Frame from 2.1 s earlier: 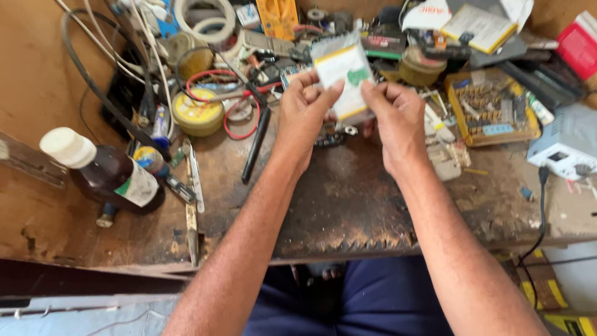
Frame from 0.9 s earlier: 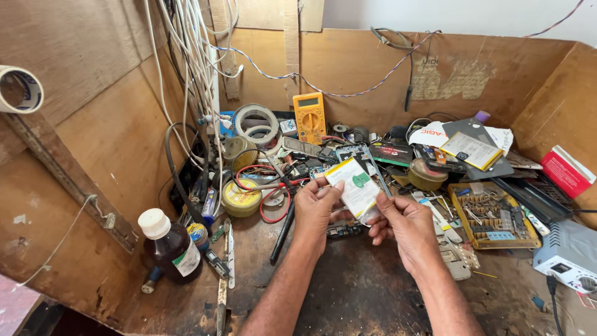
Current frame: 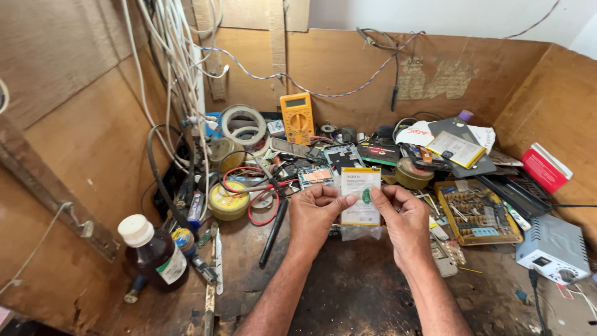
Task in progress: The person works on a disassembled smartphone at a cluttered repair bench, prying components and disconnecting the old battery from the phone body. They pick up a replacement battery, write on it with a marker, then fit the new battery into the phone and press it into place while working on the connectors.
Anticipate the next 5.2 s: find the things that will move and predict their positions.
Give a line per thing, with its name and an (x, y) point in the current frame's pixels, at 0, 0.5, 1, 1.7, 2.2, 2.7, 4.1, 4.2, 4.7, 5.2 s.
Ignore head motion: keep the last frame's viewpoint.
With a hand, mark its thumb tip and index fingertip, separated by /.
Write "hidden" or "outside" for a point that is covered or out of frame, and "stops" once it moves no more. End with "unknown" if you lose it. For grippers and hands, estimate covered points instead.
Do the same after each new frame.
white phone battery with yellow edges and green sticker: (361, 197) (369, 197) (368, 200) (336, 159) (290, 183) (328, 221) (282, 208) (267, 200) (256, 219) (299, 246)
clear plastic sleeve: (361, 205) (368, 208) (365, 213) (348, 206) (459, 146) (473, 168) (466, 176) stops
black marker pen: (272, 235) (272, 235) (272, 235) hidden hidden hidden hidden hidden (298, 209) (360, 190)
black marker cap: (282, 210) (282, 210) (282, 210) hidden hidden hidden hidden hidden hidden (355, 174)
left hand: (351, 197)/(342, 197) (358, 210)/(352, 192) (355, 180)/(345, 176) (314, 143)/(318, 152) (283, 169)/(289, 163) (335, 214)/(329, 197) (272, 203)/(267, 196) (258, 198)/(251, 192) (243, 214)/(228, 196) (288, 243)/(274, 226)
right hand: (375, 191)/(372, 192) (389, 190)/(383, 189) (375, 199)/(370, 194) (367, 213)/(363, 209) (479, 155)/(480, 156) (482, 162)/(506, 155) (324, 220)/(322, 222) (303, 225)/(315, 240) (291, 233)/(294, 236) (363, 200)/(361, 204)

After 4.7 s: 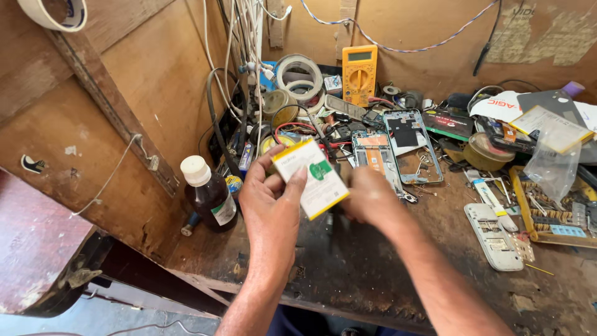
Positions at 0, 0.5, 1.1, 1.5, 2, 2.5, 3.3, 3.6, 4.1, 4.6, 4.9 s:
white phone battery with yellow edges and green sticker: (311, 178) (345, 212) (338, 209) (337, 212) (337, 212) (337, 212) (336, 208) (336, 212) (319, 216) (314, 204) (312, 197)
black marker pen: (347, 175) (425, 166) (390, 180) (396, 179) (381, 194) (388, 165) (390, 188) (412, 189) (394, 198) (377, 200) (367, 194)
black marker cap: hidden (422, 147) (381, 166) (388, 162) (368, 168) (331, 105) hidden hidden hidden (300, 206) (295, 194)
left hand: (300, 172)/(285, 151) (336, 207)/(323, 188) (326, 213)/(308, 186) (318, 201)/(314, 179) (363, 153)/(378, 154) (330, 87)/(340, 89) (356, 237)/(325, 181) (351, 237)/(322, 166) (333, 233)/(294, 202) (326, 228)/(295, 202) (324, 222)/(287, 195)
right hand: (338, 198)/(341, 201) (426, 175)/(423, 179) (368, 212)/(396, 185) (372, 199)/(391, 187) (382, 181)/(367, 199) (383, 167)/(385, 170) (384, 187)/(386, 165) (407, 184)/(386, 177) (386, 197)/(376, 190) (359, 200)/(358, 198) (347, 197)/(347, 196)

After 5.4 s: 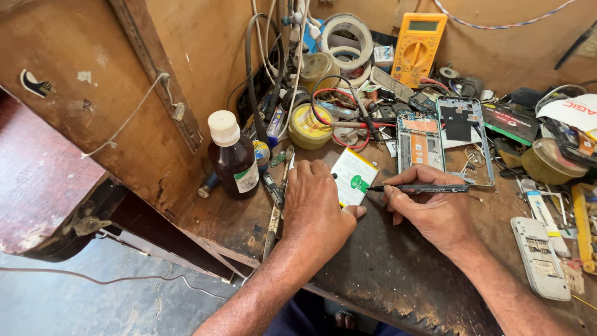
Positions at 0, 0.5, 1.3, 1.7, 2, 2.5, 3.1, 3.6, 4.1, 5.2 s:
black marker pen: (419, 189) (416, 193) (414, 194) (413, 195) stops

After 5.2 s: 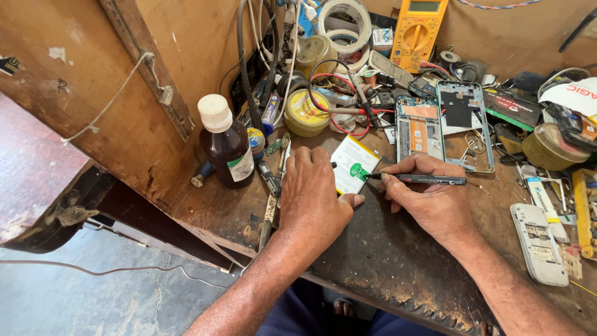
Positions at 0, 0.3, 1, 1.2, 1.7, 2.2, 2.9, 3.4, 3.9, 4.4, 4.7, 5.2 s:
black marker pen: (416, 178) (415, 179) (419, 179) (418, 180) (418, 179) (418, 180) (430, 179) (423, 180) (419, 178) (414, 178) stops

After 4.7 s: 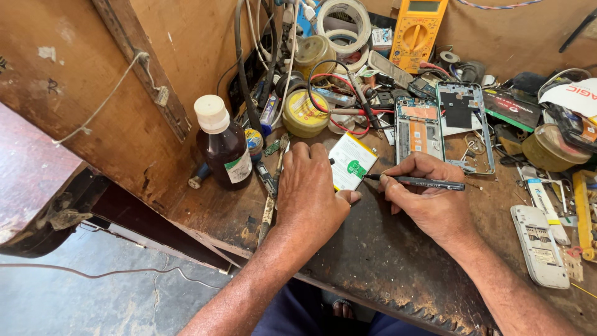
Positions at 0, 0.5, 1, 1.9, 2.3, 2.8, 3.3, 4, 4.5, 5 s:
black marker pen: (415, 181) (416, 182) (416, 181) (418, 175) (419, 178) (417, 176) (410, 168) (404, 172) (399, 172) (395, 172)
right hand: (386, 182)/(387, 181) (387, 182)/(389, 182) (385, 181)/(388, 181) (392, 172)/(392, 167) (392, 177)/(393, 173) (389, 175)/(389, 170) (381, 164)/(381, 163) (374, 170)/(374, 168) (371, 172)/(371, 169) (369, 172)/(368, 167)

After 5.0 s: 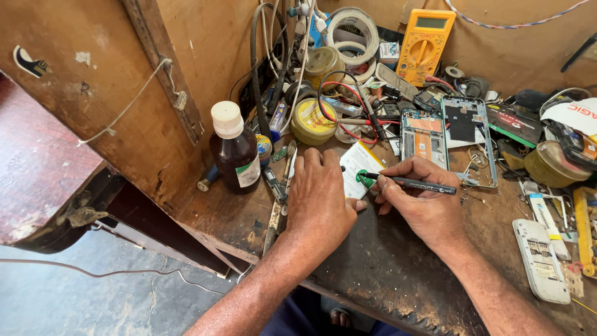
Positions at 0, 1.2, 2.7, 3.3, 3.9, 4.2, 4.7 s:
white phone battery with yellow edges and green sticker: (359, 171) (359, 171) (362, 185) (377, 200) stops
black marker pen: (409, 183) (411, 183) (441, 189) (466, 183) (453, 180) (440, 175) (439, 176)
black marker cap: (342, 169) (342, 170) (341, 175) (360, 142) (375, 148) (389, 144) (408, 146)
left hand: (359, 205)/(335, 169) (361, 206)/(334, 171) (372, 218)/(335, 168) (363, 131)/(373, 136) (374, 133)/(383, 138) (388, 130)/(396, 136) (400, 123)/(413, 129)
right hand: (384, 182)/(382, 177) (386, 180)/(387, 178) (416, 178)/(419, 176) (451, 177)/(452, 172) (445, 177)/(446, 171) (435, 181)/(435, 158) (440, 177)/(433, 171)

